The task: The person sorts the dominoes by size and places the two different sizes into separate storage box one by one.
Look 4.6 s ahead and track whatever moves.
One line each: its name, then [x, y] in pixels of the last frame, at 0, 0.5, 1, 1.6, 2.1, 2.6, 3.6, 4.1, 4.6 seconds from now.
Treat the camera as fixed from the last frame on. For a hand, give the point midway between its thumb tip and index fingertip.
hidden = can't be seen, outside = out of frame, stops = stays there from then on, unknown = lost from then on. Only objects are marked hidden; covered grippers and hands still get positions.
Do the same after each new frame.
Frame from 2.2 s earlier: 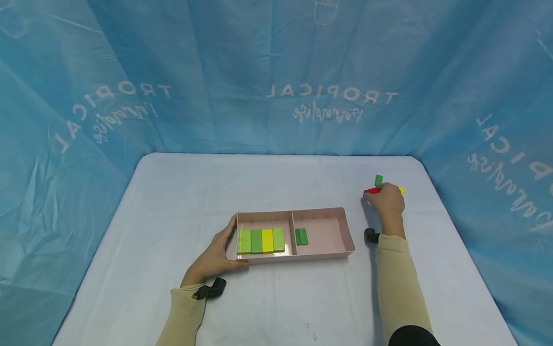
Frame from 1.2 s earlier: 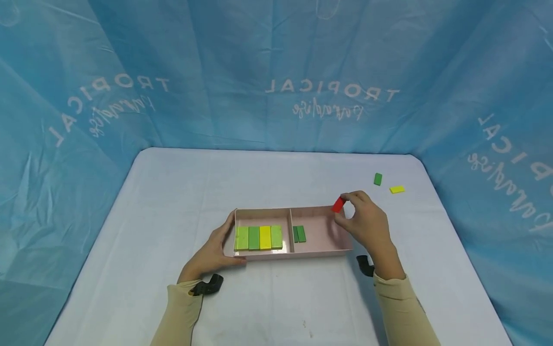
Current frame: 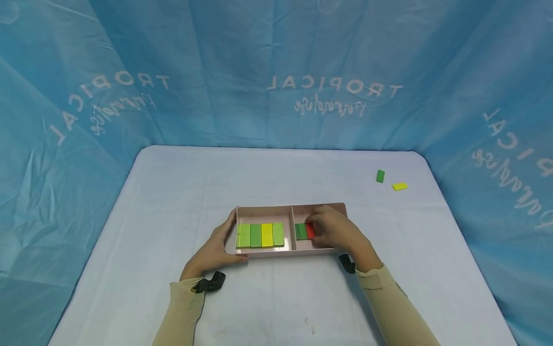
right hand: [311, 234] [309, 233] [310, 231] [331, 214] [348, 199] [370, 188] [405, 181] [406, 188] [402, 188]

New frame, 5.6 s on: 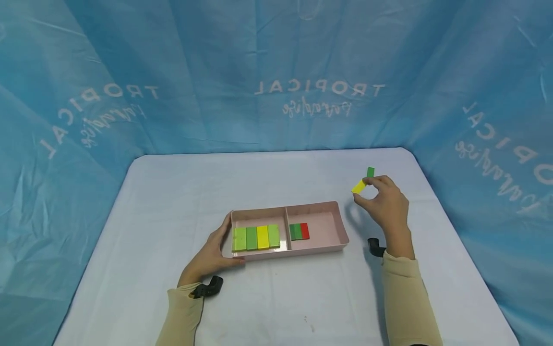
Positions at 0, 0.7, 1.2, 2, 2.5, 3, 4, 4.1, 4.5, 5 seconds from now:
small yellow domino: [359, 186] [331, 208] [315, 226] [312, 229] stops
right hand: [362, 189] [332, 210] [316, 228] [313, 232] [313, 233] [313, 233] [334, 210] [338, 207] [351, 200] [368, 187]

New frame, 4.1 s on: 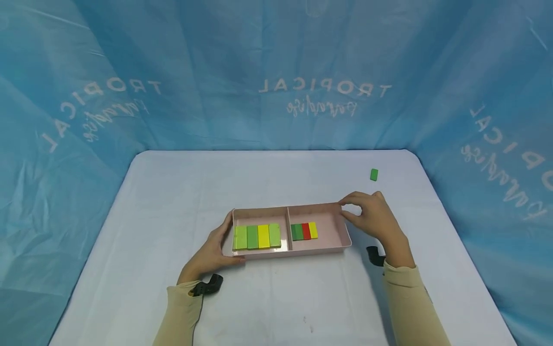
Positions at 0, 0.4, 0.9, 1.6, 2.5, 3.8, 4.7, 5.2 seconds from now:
small green domino: [374, 174] [374, 174] [374, 174] [374, 174] [372, 176] [339, 207] [321, 227] [320, 227]
right hand: [341, 208] [354, 201] [372, 188] [375, 175] [373, 177] [340, 211] [322, 232] [321, 232]

